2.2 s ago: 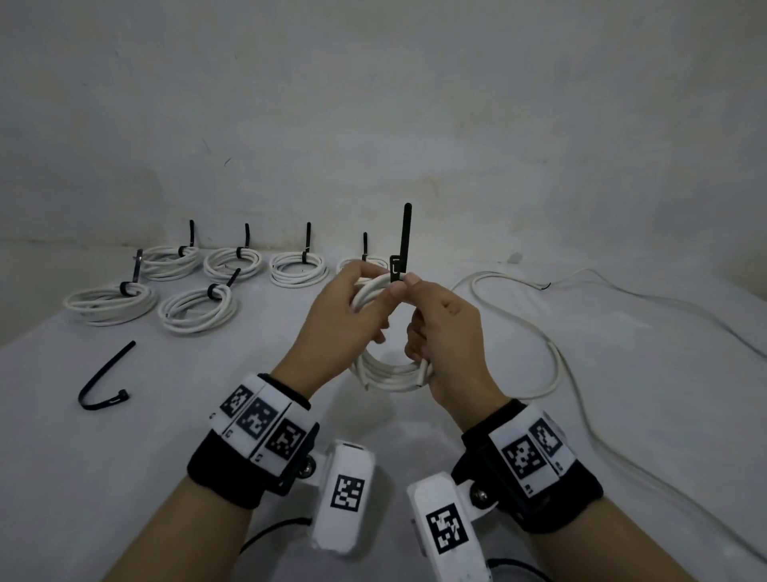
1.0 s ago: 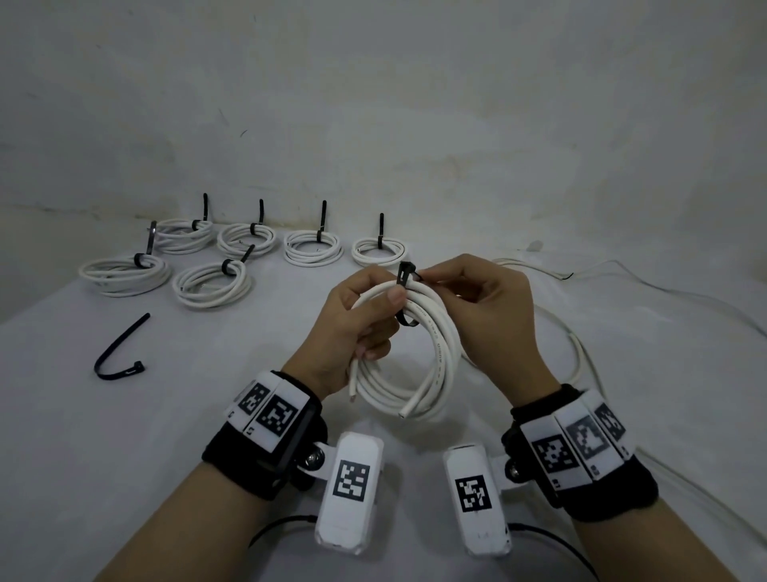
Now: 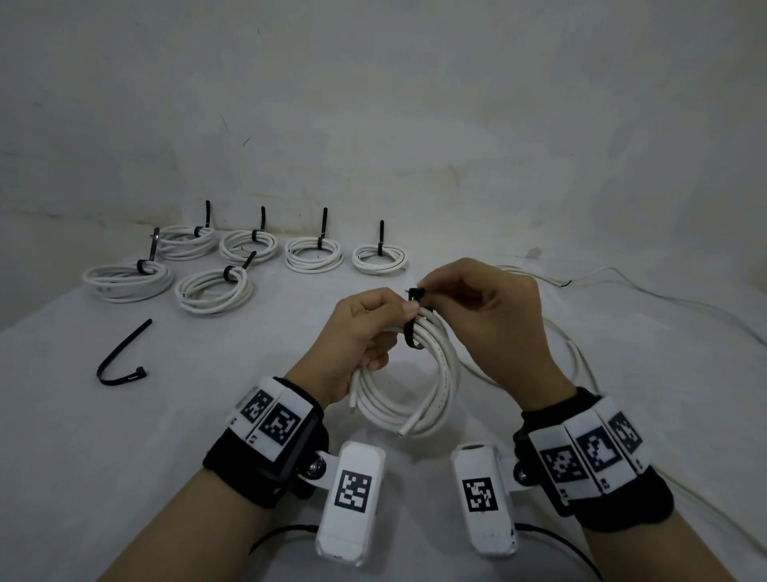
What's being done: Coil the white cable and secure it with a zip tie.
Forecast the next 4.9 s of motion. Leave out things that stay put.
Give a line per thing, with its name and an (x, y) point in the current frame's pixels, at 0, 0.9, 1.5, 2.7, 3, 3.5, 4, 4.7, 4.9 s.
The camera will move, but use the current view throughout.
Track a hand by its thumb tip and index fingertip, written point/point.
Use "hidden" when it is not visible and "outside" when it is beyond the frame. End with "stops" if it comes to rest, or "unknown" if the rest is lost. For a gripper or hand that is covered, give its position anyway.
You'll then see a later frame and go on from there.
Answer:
coiled white cable: (405, 370) (415, 374) (411, 372) (309, 298) (306, 297) (305, 298) (295, 293) stops
black zip tie: (413, 307) (451, 300) (447, 298) (316, 260) stops
white cable with stripped end: (573, 346) (573, 346) (573, 346) (573, 346) (573, 346) (573, 346) (551, 324) (478, 285) (470, 275)
left hand: (415, 308)/(408, 325) (433, 320)/(425, 309) (419, 304)/(432, 296) (294, 263)/(298, 277) (286, 277)/(292, 288) (337, 302)/(301, 281) (397, 272)/(390, 295) (453, 298)/(472, 321) (435, 292)/(451, 317)
right hand: (425, 292)/(422, 285) (466, 253)/(477, 266) (461, 251)/(468, 262) (421, 346)/(415, 340) (419, 347)/(415, 341) (428, 347)/(425, 334) (450, 307)/(459, 306) (488, 266)/(484, 273) (470, 268)/(499, 237)

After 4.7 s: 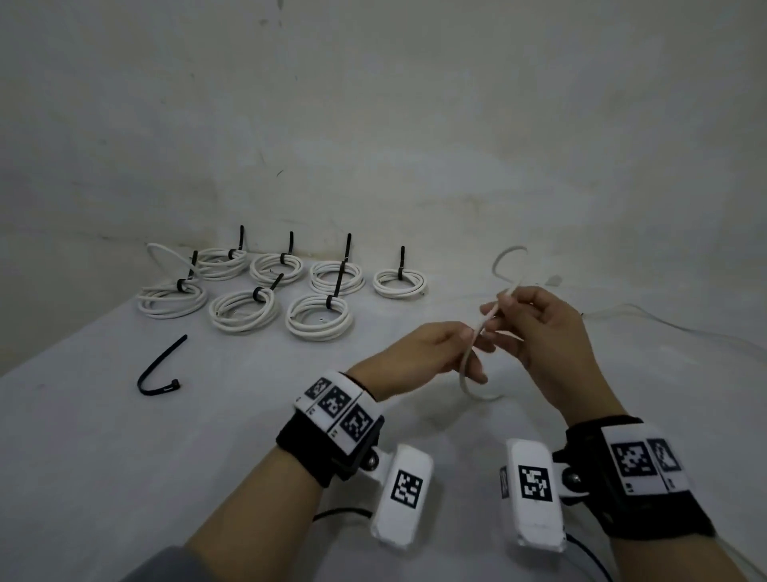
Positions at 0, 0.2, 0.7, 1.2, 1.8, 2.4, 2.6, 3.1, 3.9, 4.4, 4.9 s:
white cable with stripped end: (491, 314) (484, 305) (489, 281) (436, 299) (450, 343) (454, 336) (412, 286) (411, 350) (464, 371) (442, 359) (392, 296)
left hand: (468, 326)/(485, 350) (450, 319)/(464, 345) (419, 290)/(409, 328) (329, 266)/(340, 289) (431, 302)/(439, 341) (419, 295)/(430, 328) (356, 271)/(359, 291) (382, 280)/(394, 306) (447, 302)/(442, 354) (434, 303)/(432, 340) (359, 262)/(358, 283)
right hand: (502, 296)/(498, 302) (484, 298)/(513, 268) (515, 280)/(523, 301) (492, 336)/(496, 340) (450, 337)/(456, 318) (482, 307)/(491, 332) (523, 314)/(526, 313) (441, 405)/(430, 401) (468, 316)/(482, 342) (461, 324)/(450, 320) (514, 317)/(518, 310)

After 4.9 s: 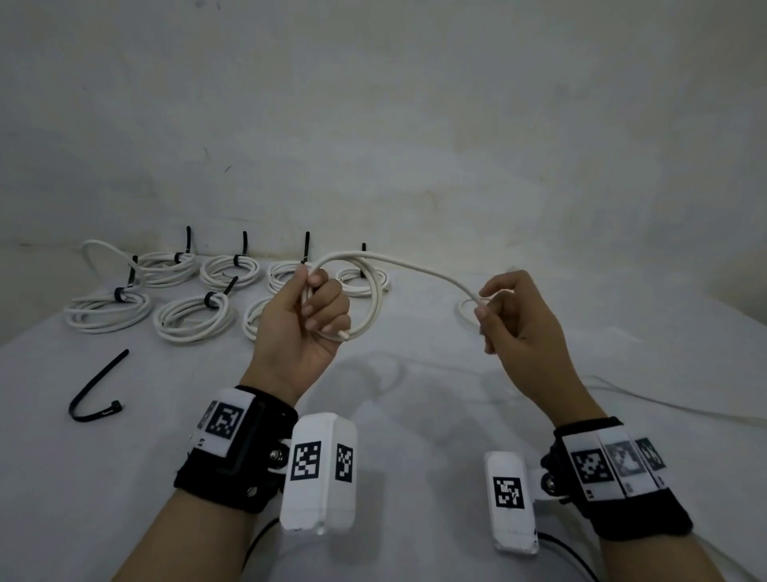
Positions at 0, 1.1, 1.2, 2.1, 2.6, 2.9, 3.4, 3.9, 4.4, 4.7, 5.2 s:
white cable with stripped end: (354, 294) (414, 353) (410, 347) (376, 328) (422, 371) (414, 355) (399, 328) (366, 321) (408, 350) (404, 338) (426, 340)
left hand: (317, 261)/(317, 282) (399, 301)/(407, 333) (387, 289)/(403, 325) (346, 279)/(367, 305) (411, 311)/(415, 348) (390, 287)/(402, 330) (367, 280)/(374, 306) (335, 270)/(352, 302) (393, 290)/(399, 322) (407, 305)/(404, 321) (408, 302)/(411, 332)
right hand: (476, 308)/(480, 301) (435, 311)/(424, 296) (425, 322)/(417, 291) (406, 390)/(384, 383) (424, 327)/(440, 331) (426, 324)/(426, 291) (460, 313)/(444, 303) (434, 381)/(404, 387) (417, 293)/(413, 280) (412, 318)/(400, 296) (451, 271)/(448, 320)

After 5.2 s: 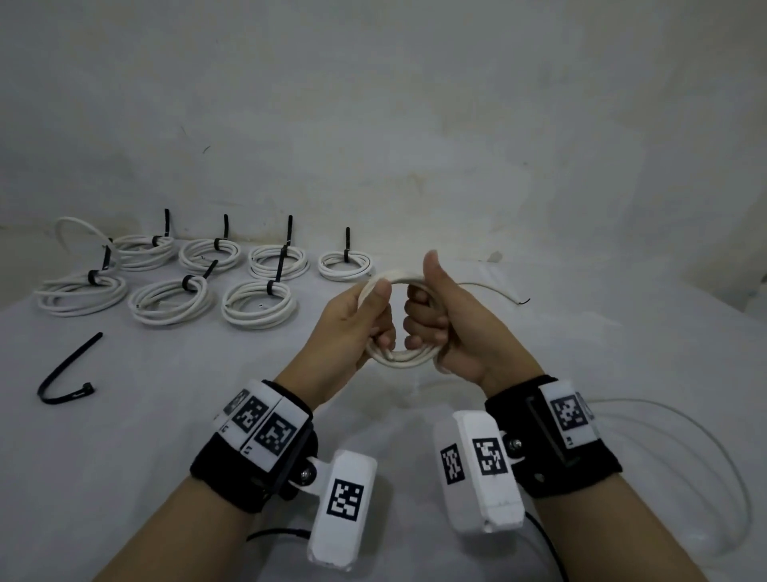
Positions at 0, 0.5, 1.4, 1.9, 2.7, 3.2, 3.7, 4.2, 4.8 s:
white cable with stripped end: (401, 319) (407, 299) (413, 306) (386, 324) (371, 312) (392, 321) (422, 305) (410, 301) (419, 311)
left hand: (384, 282)/(388, 312) (410, 338)/(423, 334) (370, 296)/(378, 290) (391, 279)/(398, 276) (361, 264)/(362, 267) (380, 272)/(383, 277) (369, 287)/(407, 324) (397, 339)/(410, 332) (372, 287)/(389, 297)
right hand: (427, 250)/(424, 299) (453, 238)/(449, 288) (454, 253)/(445, 299) (403, 268)/(382, 315) (417, 279)/(399, 284) (431, 262)/(407, 310) (460, 248)/(461, 294) (463, 248)/(453, 295) (455, 260)/(453, 302)

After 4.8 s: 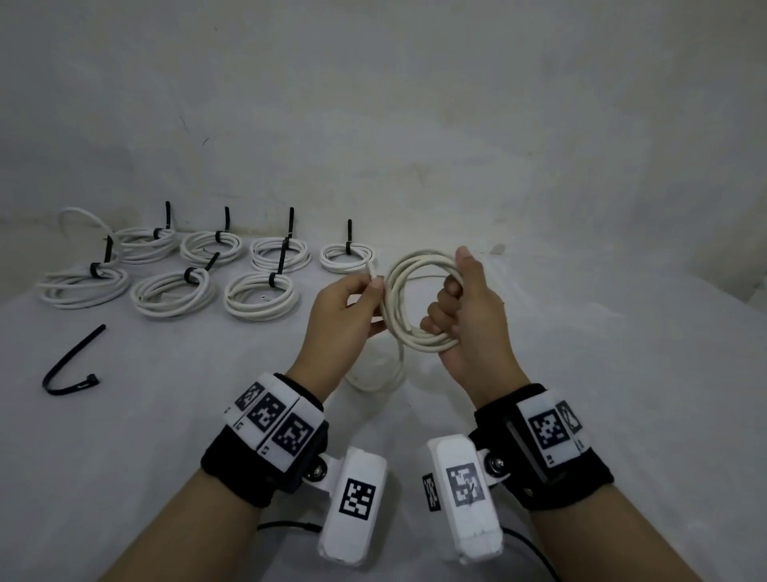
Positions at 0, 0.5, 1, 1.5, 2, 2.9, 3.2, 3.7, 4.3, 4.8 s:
white cable with stripped end: (423, 301) (393, 322) (383, 313) (385, 311) (427, 301) (439, 304) (429, 310) (397, 328) (405, 327) (405, 335)
left hand: (375, 277)/(393, 288) (401, 274)/(403, 278) (377, 260)/(374, 271) (373, 260)/(368, 283) (349, 262)/(378, 332) (379, 294)/(397, 298) (375, 280)/(397, 277) (395, 284)/(396, 302) (412, 291)/(412, 287) (407, 296)/(399, 325)
right hand: (459, 250)/(458, 292) (405, 263)/(405, 247) (401, 277)/(394, 255) (410, 269)/(390, 282) (489, 242)/(473, 298) (505, 264)/(472, 306) (493, 271)/(458, 312) (423, 270)/(410, 285) (418, 302)/(409, 270) (414, 298)/(420, 288)

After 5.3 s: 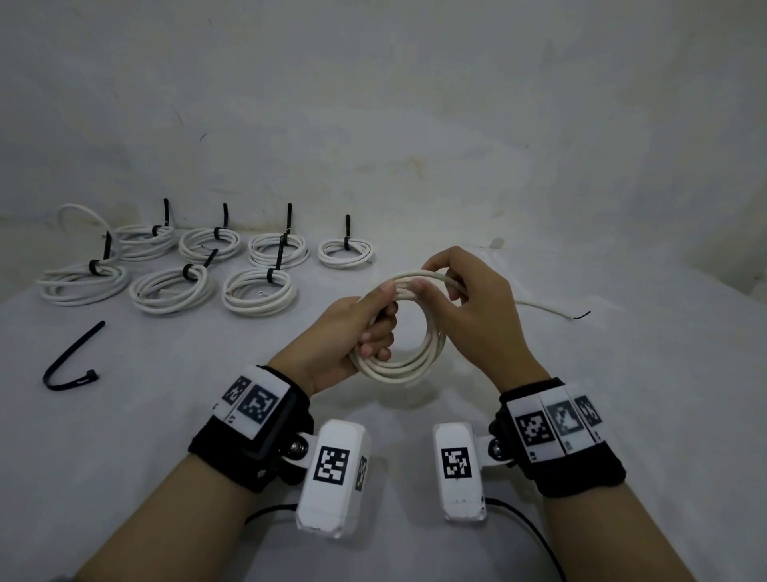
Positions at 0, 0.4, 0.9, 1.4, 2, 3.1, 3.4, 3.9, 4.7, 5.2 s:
white cable with stripped end: (400, 328) (363, 278) (337, 272) (371, 304) (396, 319) (404, 328) (396, 326) (395, 313) (383, 305) (373, 298)
left hand: (392, 278)/(392, 310) (325, 243)/(343, 260) (291, 239)/(316, 256) (360, 255)/(395, 288) (376, 261)/(392, 303) (402, 286)/(401, 309) (396, 274)/(392, 307) (387, 266)/(381, 297) (371, 254)/(375, 283) (352, 252)/(365, 245)
right hand: (414, 274)/(423, 276) (445, 275)/(448, 276) (429, 315)/(418, 317) (376, 330)/(383, 320) (418, 287)/(415, 283) (416, 285)/(403, 272) (411, 278)/(397, 273) (433, 277)/(417, 284) (414, 266)/(399, 295) (388, 256)/(379, 273)

